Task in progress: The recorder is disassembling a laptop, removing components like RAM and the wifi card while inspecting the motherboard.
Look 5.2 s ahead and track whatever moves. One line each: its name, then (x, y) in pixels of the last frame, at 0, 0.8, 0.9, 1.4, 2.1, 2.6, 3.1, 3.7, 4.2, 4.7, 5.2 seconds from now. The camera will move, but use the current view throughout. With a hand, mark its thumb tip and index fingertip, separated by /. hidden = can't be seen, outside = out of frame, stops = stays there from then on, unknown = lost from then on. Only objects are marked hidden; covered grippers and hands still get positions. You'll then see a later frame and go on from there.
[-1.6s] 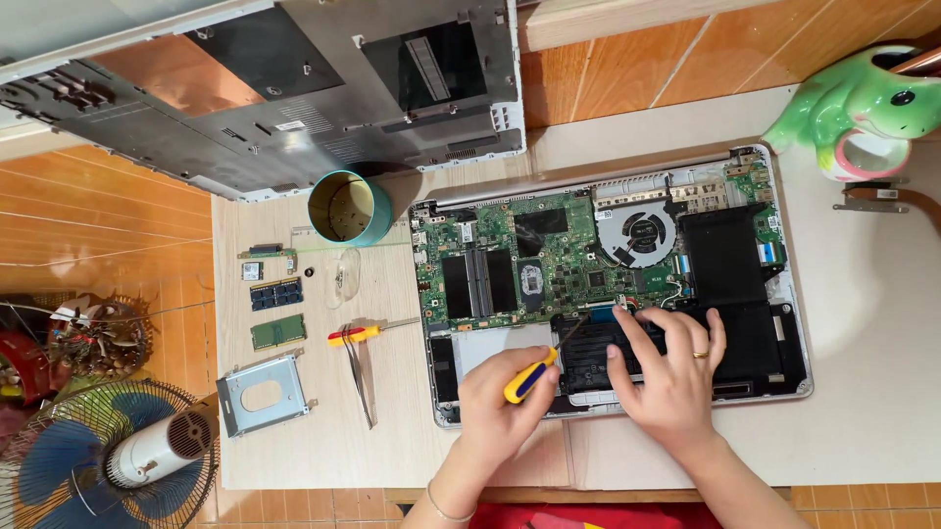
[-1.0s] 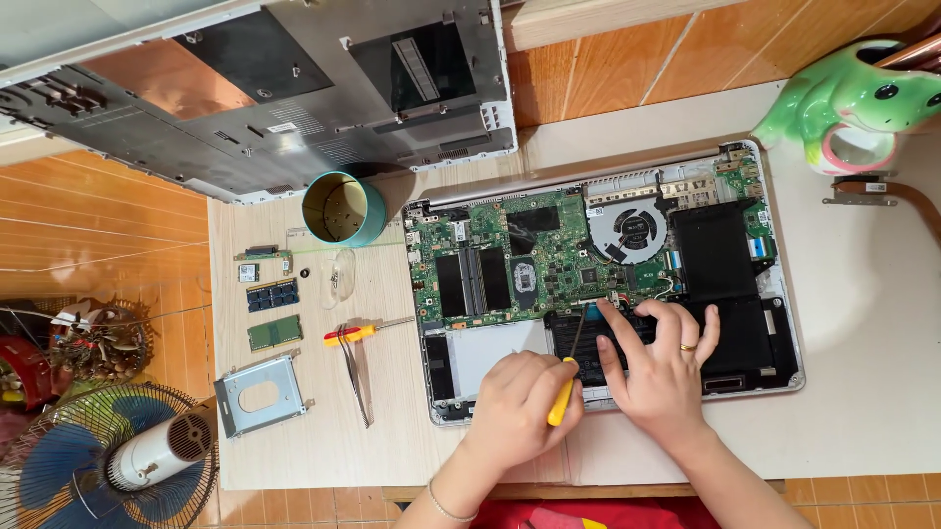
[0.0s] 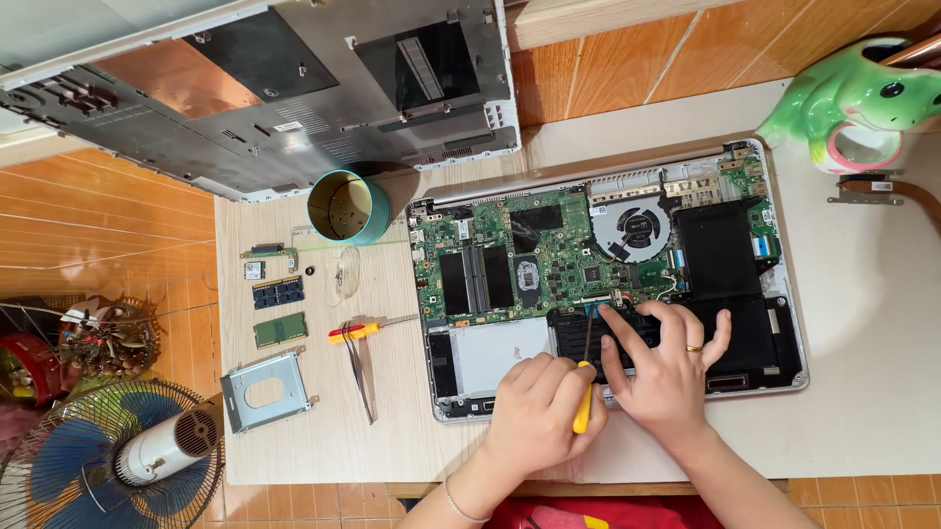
yellow and blue screwdriver: (584, 388) (530, 357) (528, 357) (530, 357) (531, 359) (505, 491) (589, 404) (586, 395) (586, 391) (543, 380) (575, 401)
left hand: (596, 393)/(588, 374) (595, 380)/(602, 334) (595, 378)/(600, 339) (595, 374)/(599, 326) (598, 375)/(599, 332) (588, 473)/(594, 416) (601, 409)/(591, 377) (591, 398)/(585, 368) (590, 393)/(584, 364) (558, 384)/(550, 356) (581, 405)/(575, 374)
right hand: (606, 338)/(604, 312) (610, 349)/(604, 309) (609, 349)/(607, 311) (607, 356)/(605, 314) (608, 357)/(604, 316) (604, 361)/(609, 310) (610, 351)/(609, 307) (609, 348)/(605, 306) stops

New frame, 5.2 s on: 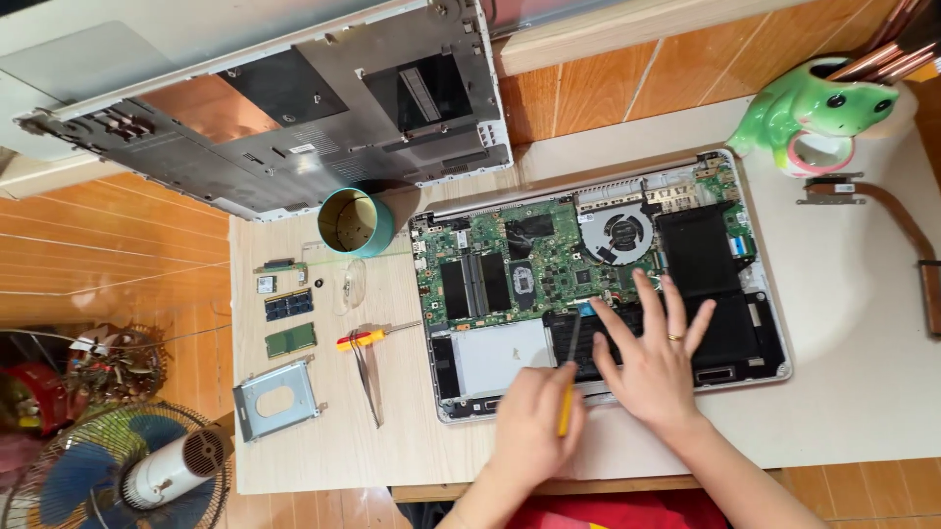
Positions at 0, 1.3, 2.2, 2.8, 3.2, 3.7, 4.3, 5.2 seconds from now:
yellow and blue screwdriver: (568, 391) (569, 393) (489, 413) (488, 405) (513, 414) (504, 412) (550, 419) (405, 371)
opened laptop: (598, 288) (598, 288) (598, 288) (598, 288) (598, 288) (588, 297) (587, 317) (587, 317)
left hand: (573, 395)/(567, 365) (575, 391)/(567, 366) (495, 412)/(489, 396) (499, 404)/(493, 387) (525, 435)/(525, 409) (511, 435)/(515, 408) (559, 432)/(563, 404) (415, 395)/(419, 371)
right hand: (597, 341)/(592, 304) (586, 345)/(576, 305) (574, 347)/(571, 310) (556, 348)/(548, 311) (767, 334)/(797, 308) (725, 364)/(768, 333) (671, 295)/(665, 280) (618, 375)/(623, 332)

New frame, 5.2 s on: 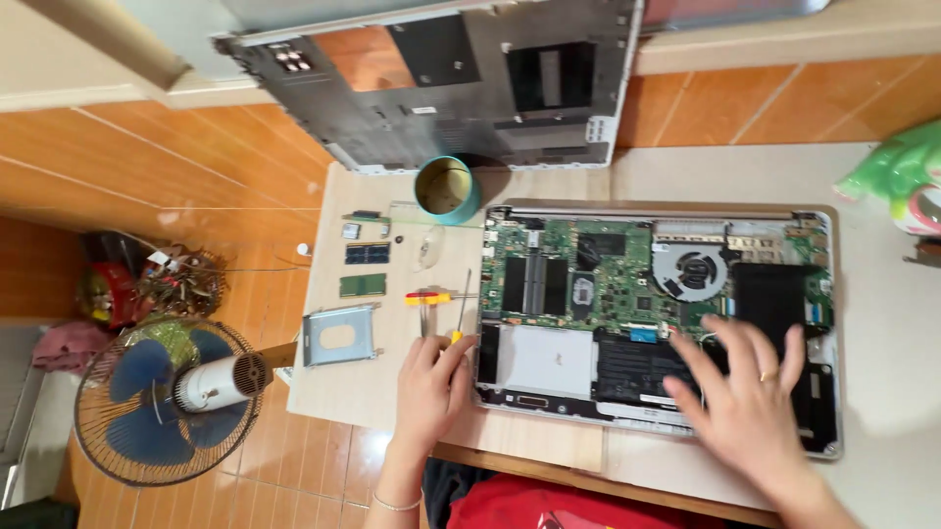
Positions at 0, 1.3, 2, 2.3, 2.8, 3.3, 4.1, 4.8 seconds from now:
small wifi card: (351, 231) hidden (334, 247) (339, 238) (302, 233) (671, 347) (706, 315) (692, 308)
left hand: (462, 360)/(470, 338) (357, 242)/(364, 228) (348, 267)/(340, 253) (354, 238)/(333, 238) (305, 232)/(288, 224) (647, 348)/(650, 340) (641, 316)/(651, 301) (647, 328)/(652, 317)
right hand: (667, 382)/(680, 341) (611, 408)/(610, 391) (612, 408)/(612, 392) (613, 407)/(612, 392) (616, 405)/(613, 392) (683, 354)/(679, 328) (711, 328)/(707, 309) (699, 310)/(696, 303)

